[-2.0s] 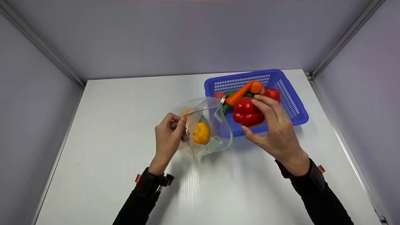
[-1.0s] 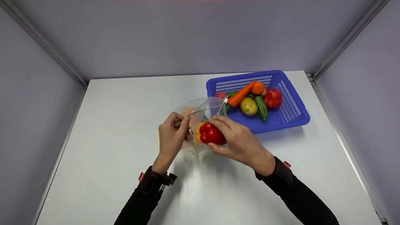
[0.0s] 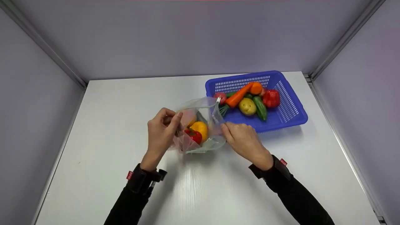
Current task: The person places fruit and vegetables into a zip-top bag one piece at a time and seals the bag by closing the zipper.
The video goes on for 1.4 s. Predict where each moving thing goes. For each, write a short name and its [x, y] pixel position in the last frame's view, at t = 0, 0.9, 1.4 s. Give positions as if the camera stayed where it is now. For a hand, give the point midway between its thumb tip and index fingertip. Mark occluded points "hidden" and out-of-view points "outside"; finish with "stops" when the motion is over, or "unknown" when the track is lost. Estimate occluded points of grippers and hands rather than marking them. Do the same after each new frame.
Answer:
clear zip-top bag: [199, 126] [197, 135] [195, 137]
right hand: [225, 131] [248, 115] [250, 102]

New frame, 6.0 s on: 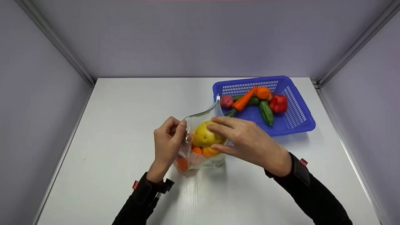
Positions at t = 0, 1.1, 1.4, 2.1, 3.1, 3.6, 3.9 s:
yellow potato: [207, 134] [203, 145] stops
right hand: [209, 139] [203, 145] [221, 135] [291, 100] [277, 99] stops

